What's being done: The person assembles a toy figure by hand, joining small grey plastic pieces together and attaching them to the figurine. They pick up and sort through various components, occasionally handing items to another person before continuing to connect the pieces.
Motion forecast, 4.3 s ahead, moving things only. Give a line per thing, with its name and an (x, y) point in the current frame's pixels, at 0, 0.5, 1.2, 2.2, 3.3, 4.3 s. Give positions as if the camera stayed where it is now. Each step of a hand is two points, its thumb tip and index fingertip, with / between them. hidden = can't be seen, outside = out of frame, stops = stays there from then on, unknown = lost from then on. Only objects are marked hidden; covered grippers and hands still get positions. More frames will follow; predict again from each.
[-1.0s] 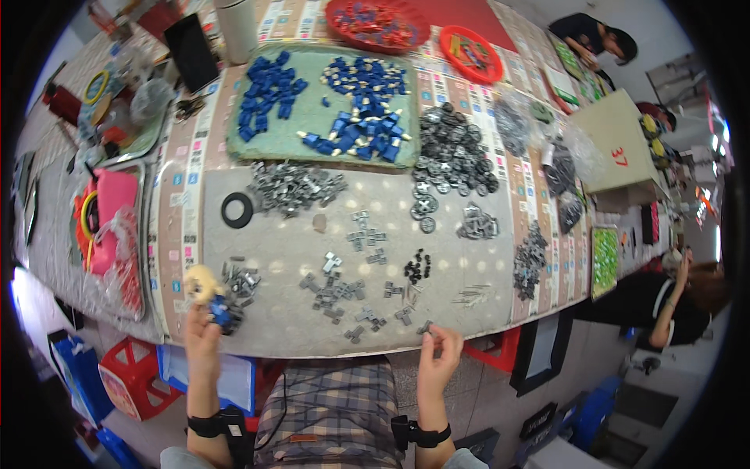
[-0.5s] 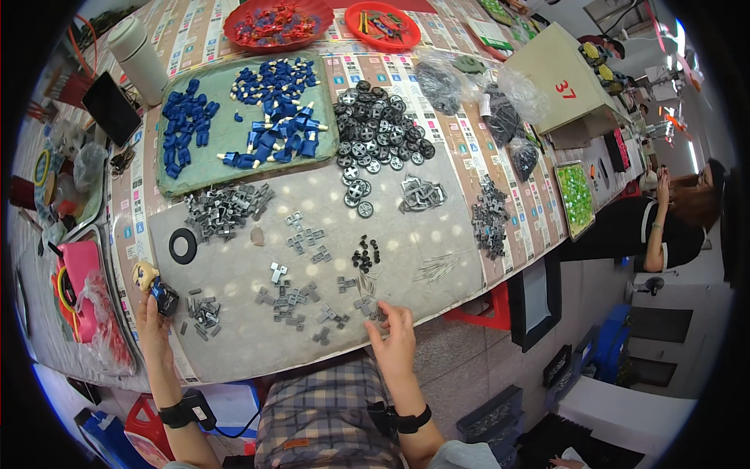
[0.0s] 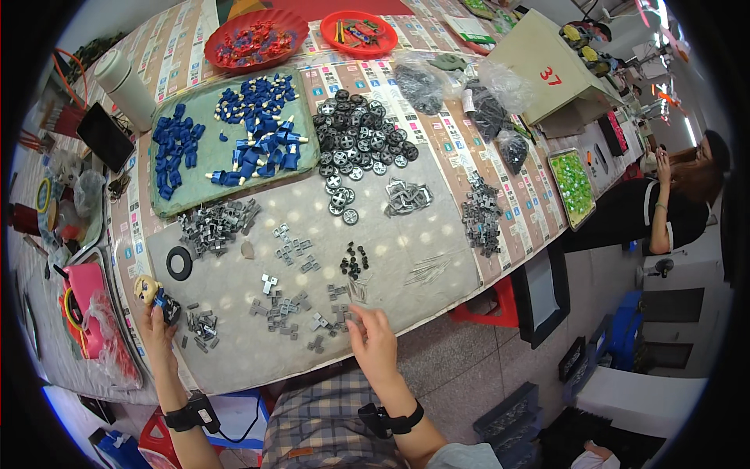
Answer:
shiny grey plastic connector: hidden hidden hidden hidden (246, 312) (266, 334)
left hand: (156, 307)/(154, 297) (156, 308)/(155, 297) (160, 307)/(159, 296) (171, 315)/(157, 303) (246, 342)/(224, 302) (263, 347)/(256, 318)
right hand: (349, 324)/(352, 308) (335, 321)/(341, 299) (292, 336)/(299, 299) (258, 235)/(263, 218) (255, 306)/(251, 303) (275, 333)/(265, 323)

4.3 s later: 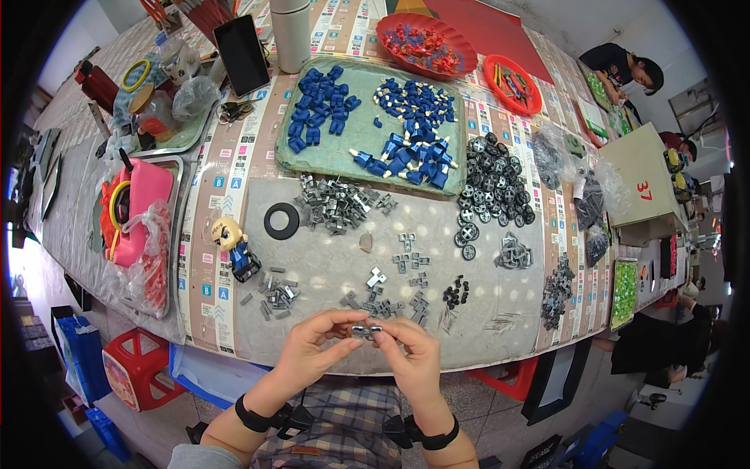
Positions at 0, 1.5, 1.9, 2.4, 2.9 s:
shiny grey plastic connector: (367, 332) (353, 342) (345, 343) (360, 329) (339, 332)
left hand: (358, 343)/(362, 313) (350, 354)/(341, 311) (345, 356)/(334, 312) (262, 302)/(240, 277) (259, 267)/(216, 240)
right hand: (377, 334)/(370, 321) (364, 351)/(368, 327) (349, 351)/(354, 327) (364, 335)/(369, 316) (347, 332)/(344, 318)

